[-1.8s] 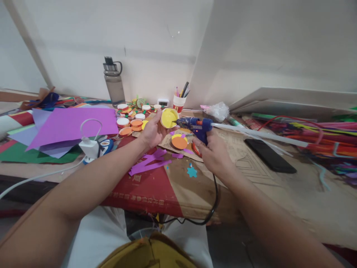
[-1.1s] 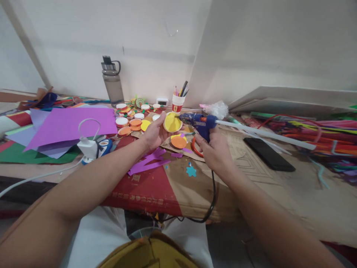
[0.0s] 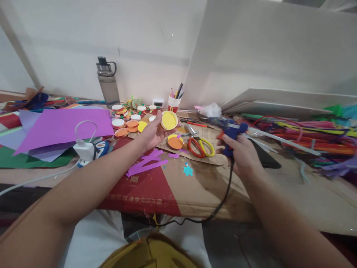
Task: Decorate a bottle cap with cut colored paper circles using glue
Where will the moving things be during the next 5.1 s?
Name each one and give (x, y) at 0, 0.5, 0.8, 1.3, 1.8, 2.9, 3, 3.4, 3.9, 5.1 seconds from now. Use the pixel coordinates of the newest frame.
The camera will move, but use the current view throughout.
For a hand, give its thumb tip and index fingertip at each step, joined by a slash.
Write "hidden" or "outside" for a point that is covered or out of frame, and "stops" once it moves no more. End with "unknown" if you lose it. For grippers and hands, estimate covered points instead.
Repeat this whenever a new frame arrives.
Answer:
blue hot glue gun: (231, 132) (236, 151) stops
bottle cap covered with yellow paper: (169, 121) (168, 121) (166, 120) (161, 118) (162, 120) (164, 122) (165, 123) (167, 129) (166, 128) (172, 132)
orange paper circle with purple tab: (175, 142) (175, 142) (175, 142) (175, 142) (175, 142) (183, 131) (183, 130) (181, 132) (180, 132) (174, 132)
left hand: (160, 110)/(174, 113) (160, 110)/(172, 113) (157, 109)/(171, 112) (152, 107)/(166, 111) (154, 108)/(167, 112) (157, 111)/(169, 115) (160, 113)/(169, 117) (173, 122)/(175, 121) (176, 136)/(175, 118) (168, 119)/(174, 124)
right hand: (220, 135)/(222, 136) (238, 148)/(235, 146) (236, 148)/(242, 154) (174, 147)/(172, 134) (173, 151)/(175, 142) (177, 139)/(181, 125) (176, 139)/(180, 123) (176, 141)/(177, 124) (173, 144)/(175, 121) (181, 130)/(181, 130)

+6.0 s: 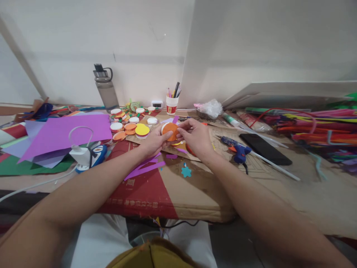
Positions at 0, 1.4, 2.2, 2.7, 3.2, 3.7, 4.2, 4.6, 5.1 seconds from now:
bottle cap covered with yellow paper: (169, 132) (170, 134) (171, 135) (172, 137) (170, 133) (173, 133) (176, 137) (175, 138) (173, 134)
orange paper circle with purple tab: (170, 132) (172, 135) (172, 136) (173, 138) (171, 132) (174, 133) (176, 137) (175, 138) (174, 134)
left hand: (176, 132)/(174, 126) (176, 135)/(180, 131) (178, 136)/(180, 134) (179, 142)/(178, 139) (166, 119)/(179, 126) (173, 127)/(181, 126) (174, 128)/(183, 130) (173, 128)/(183, 129) (170, 124)/(177, 126)
right hand: (177, 129)/(179, 129) (176, 128)/(177, 128) (176, 130)/(178, 128) (175, 133)/(177, 132) (177, 131)/(178, 126) (180, 127)/(180, 118) (181, 127)/(181, 128) (181, 128)/(180, 129) (178, 130)/(178, 124)

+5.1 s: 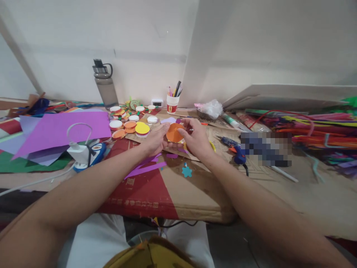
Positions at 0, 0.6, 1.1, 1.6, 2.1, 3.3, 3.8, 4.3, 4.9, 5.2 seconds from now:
left hand: (172, 123)/(179, 125) (180, 130)/(176, 133) (182, 131)/(178, 134) (175, 127)/(172, 130) (178, 129)/(171, 132) (172, 119)/(182, 133) (173, 120)/(183, 130) (175, 125)/(176, 130) (177, 129)/(173, 131) (177, 129)/(172, 132)
right hand: (180, 129)/(179, 123) (180, 127)/(181, 130) (179, 127)/(184, 130) (179, 127)/(180, 130) (180, 127)/(182, 131) (181, 126)/(181, 128) (180, 126)/(180, 127) (178, 128)/(177, 129) stops

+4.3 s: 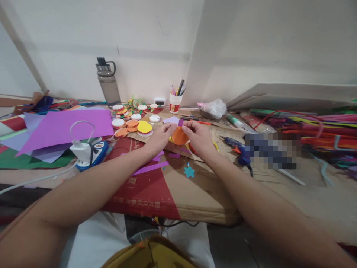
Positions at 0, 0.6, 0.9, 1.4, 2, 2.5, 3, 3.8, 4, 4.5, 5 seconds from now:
bottle cap covered with yellow paper: (180, 135) (181, 136) (181, 137) (181, 137) (181, 132) (171, 130) (173, 130) (173, 129) (173, 129) (173, 129) (174, 125)
orange paper circle with purple tab: (180, 136) (181, 137) (181, 138) (181, 138) (181, 130) (171, 129) (173, 128) (173, 128) (173, 127) (173, 127) (174, 124)
left hand: (178, 123)/(179, 129) (180, 128)/(176, 130) (180, 128)/(175, 131) (179, 125)/(174, 129) (176, 126)/(175, 131) (170, 122)/(171, 124) (171, 121)/(174, 124) (170, 115)/(177, 125) (171, 116)/(176, 126) (174, 115)/(177, 125) (171, 114)/(170, 119)
right hand: (181, 127)/(180, 128) (180, 129)/(181, 129) (179, 130)/(180, 130) (178, 130)/(178, 129) (183, 126)/(186, 124) (177, 133)/(173, 133) (175, 136)/(171, 135) (176, 135)/(171, 134) (175, 136)/(171, 134) (178, 134)/(175, 134) (177, 133)/(175, 135)

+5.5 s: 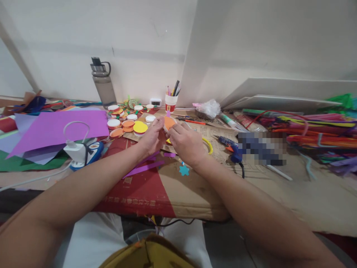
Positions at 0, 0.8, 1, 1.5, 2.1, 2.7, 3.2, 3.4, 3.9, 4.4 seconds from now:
bottle cap covered with yellow paper: (170, 124) (166, 125) (167, 125) (172, 130) (171, 132) (159, 124) (162, 127) (162, 127) (165, 127) (169, 130)
orange paper circle with purple tab: (170, 123) (166, 124) (167, 124) (172, 131) (171, 134) (159, 124) (162, 126) (162, 126) (165, 126) (169, 129)
left hand: (165, 114)/(168, 119) (167, 118)/(166, 120) (169, 121)/(167, 120) (172, 123)/(173, 127) (173, 127)/(171, 130) (160, 119)/(159, 120) (163, 122)/(162, 122) (163, 123)/(161, 122) (170, 133)/(162, 122) (173, 134)/(169, 125)
right hand: (171, 134)/(169, 135) (172, 133)/(167, 128) (176, 126)/(180, 117) (173, 129)/(174, 133) (174, 125)/(175, 127) (171, 141)/(170, 144) (174, 131)/(171, 132) (174, 132)/(172, 133) (171, 133)/(172, 130) (172, 134)/(174, 130)

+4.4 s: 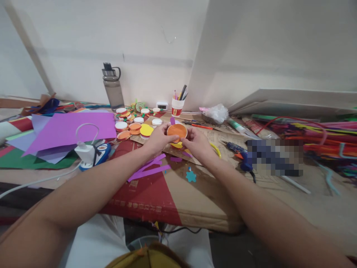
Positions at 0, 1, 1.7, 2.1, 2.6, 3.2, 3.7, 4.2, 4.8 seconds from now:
bottle cap covered with yellow paper: (177, 133) (166, 128) (167, 128) (168, 128) (169, 129) (167, 129) (165, 126) (162, 126) (161, 124)
orange paper circle with purple tab: (177, 132) (166, 127) (167, 127) (168, 127) (169, 128) (167, 128) (165, 126) (162, 125) (161, 124)
short purple paper strip: (176, 159) (176, 159) (176, 159) (176, 161) (179, 159) (180, 144) (183, 153) stops
left hand: (180, 137)/(176, 128) (171, 130)/(166, 125) (171, 129)/(167, 124) (172, 129)/(168, 125) (172, 130)/(169, 126) (171, 129)/(168, 125) (168, 127)/(165, 124) (165, 126)/(161, 123) (164, 124)/(161, 122)
right hand: (179, 138)/(182, 133) (179, 162)/(178, 161) (189, 145)/(189, 146) (179, 161)/(177, 161) (180, 159)/(178, 161) (179, 144)/(181, 146) (183, 138)/(181, 141) (203, 118)/(200, 117) (243, 141)/(248, 149)

